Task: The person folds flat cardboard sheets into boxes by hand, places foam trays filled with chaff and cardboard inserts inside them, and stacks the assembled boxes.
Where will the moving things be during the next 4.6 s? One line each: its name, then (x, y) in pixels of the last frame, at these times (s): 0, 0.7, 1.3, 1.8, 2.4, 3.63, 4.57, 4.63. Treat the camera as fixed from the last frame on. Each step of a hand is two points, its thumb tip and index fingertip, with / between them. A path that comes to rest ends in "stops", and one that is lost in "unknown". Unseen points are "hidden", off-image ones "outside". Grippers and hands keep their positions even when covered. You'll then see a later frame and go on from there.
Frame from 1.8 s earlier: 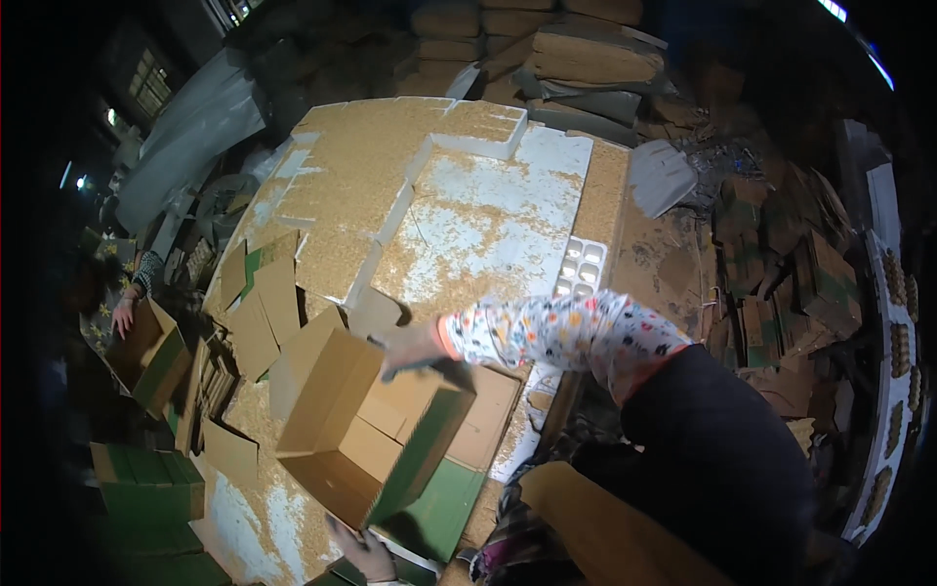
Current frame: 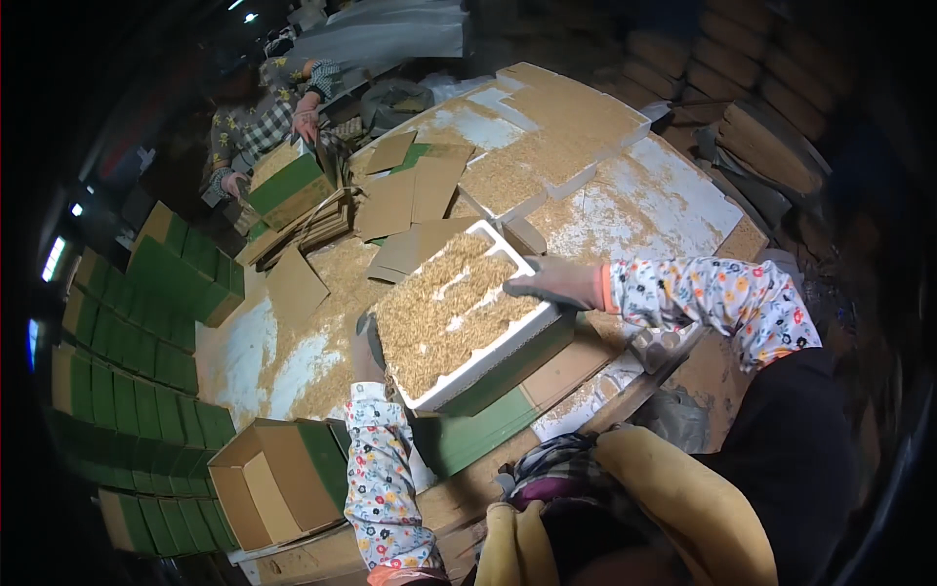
green and brown cardboard box: (505, 366) (469, 341) (466, 346) (449, 378) (477, 339) (477, 339) (274, 476) (258, 468)
foam tray filled with chaff: (461, 315) (475, 341) (475, 341) (475, 341) (475, 341) hidden hidden hidden
flat cardboard insert: (520, 237) (520, 237) (512, 232) (500, 230) (448, 253) (485, 351) (263, 475) (258, 475)
left hand: (374, 315)/(385, 309) (373, 338)/(363, 327) (373, 350)/(365, 340) (366, 339)/(361, 331) (406, 278)/(380, 245) (454, 357)/(452, 339) (273, 546)/(267, 546) (277, 538)/(271, 539)
right hand: (506, 287)/(510, 283) (570, 241)/(579, 240) (518, 242)/(529, 238) (471, 279)/(468, 270) (445, 224)/(484, 217) (516, 315)/(499, 305) (337, 413)/(332, 407) (297, 446)/(309, 416)

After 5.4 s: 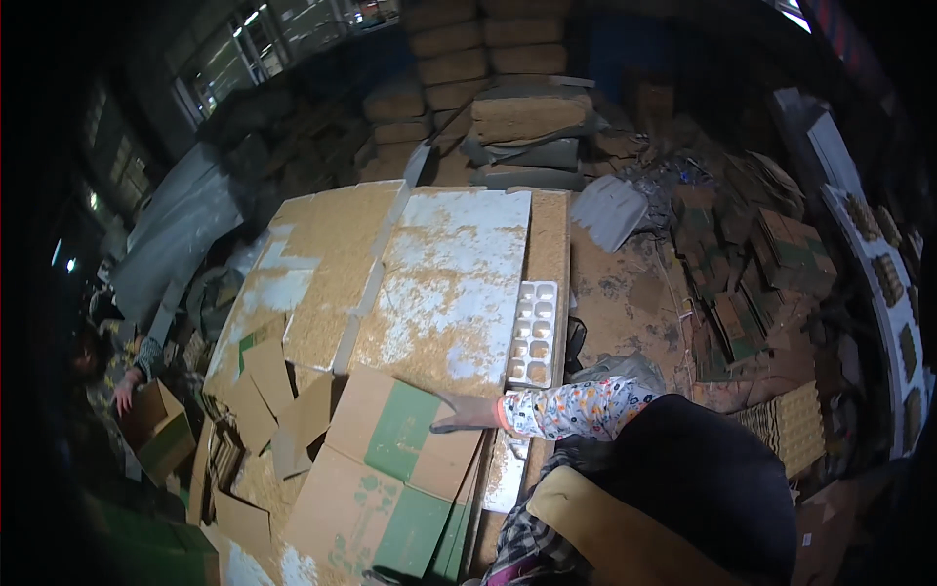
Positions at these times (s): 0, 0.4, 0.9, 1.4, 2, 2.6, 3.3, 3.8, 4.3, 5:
green and brown cardboard box: (388, 476) (373, 426) (347, 455) (386, 457) (343, 452) (391, 481) (391, 479) (392, 476) (373, 472) (376, 469)
foam tray filled with chaff: (337, 286) (337, 286) (337, 286) (337, 286) (337, 286) (337, 286) (424, 271) (341, 387) (394, 460) (435, 495)
flat cardboard insert: (325, 407) (325, 407) (325, 407) (325, 407) (325, 407) (325, 407) (325, 407) (325, 407) (325, 407) (286, 347)
left hand: (372, 562)/(352, 565) (286, 568)/(248, 550) (292, 569)/(265, 553) (355, 497)/(312, 486) (390, 532)/(376, 527) (331, 524)/(304, 507) (332, 521)/(307, 504) (291, 493)/(297, 485) (327, 511)/(299, 499) (325, 511)/(299, 503)
right hand: (433, 427)/(435, 394) (356, 317)/(383, 286) (330, 362)/(352, 331) (350, 402)/(359, 374) (377, 342)/(358, 335) (379, 309)/(387, 318) (463, 277)/(468, 271) (362, 328)/(340, 315) (372, 428)/(357, 407) (308, 344)/(294, 329)

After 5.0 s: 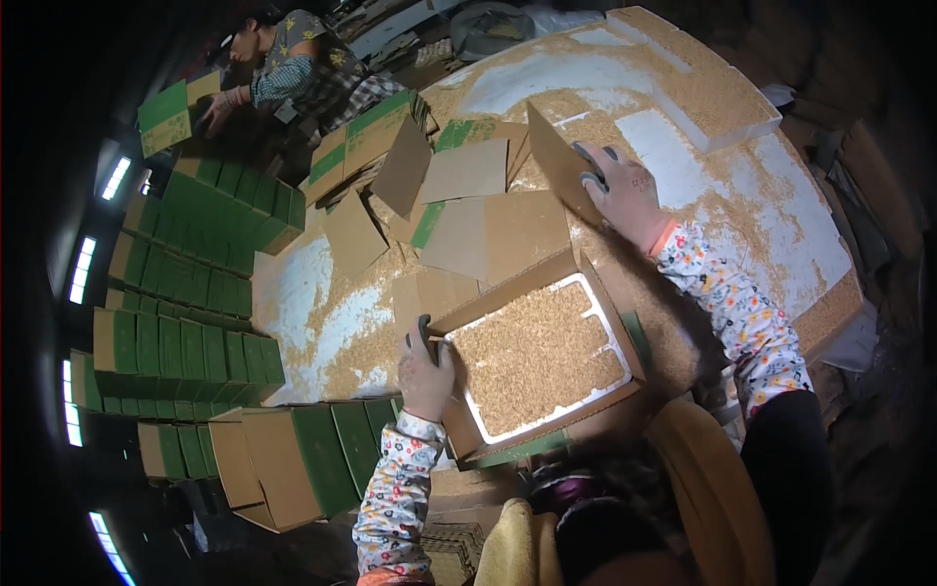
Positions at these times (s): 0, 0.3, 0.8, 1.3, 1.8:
green and brown cardboard box: (534, 359) (535, 366) (529, 351) (510, 369) (242, 448)
flat cardboard insert: (564, 164) (537, 329) (533, 360) (507, 351) (234, 449)
left hand: (443, 344)/(423, 316) (435, 335)/(408, 309) (430, 365)/(412, 343) (430, 399)/(446, 393) (260, 496)/(254, 486)
right hand: (589, 182)/(585, 151) (496, 417)/(494, 390) (619, 277)/(598, 244) (590, 342)/(584, 327) (260, 466)/(284, 402)

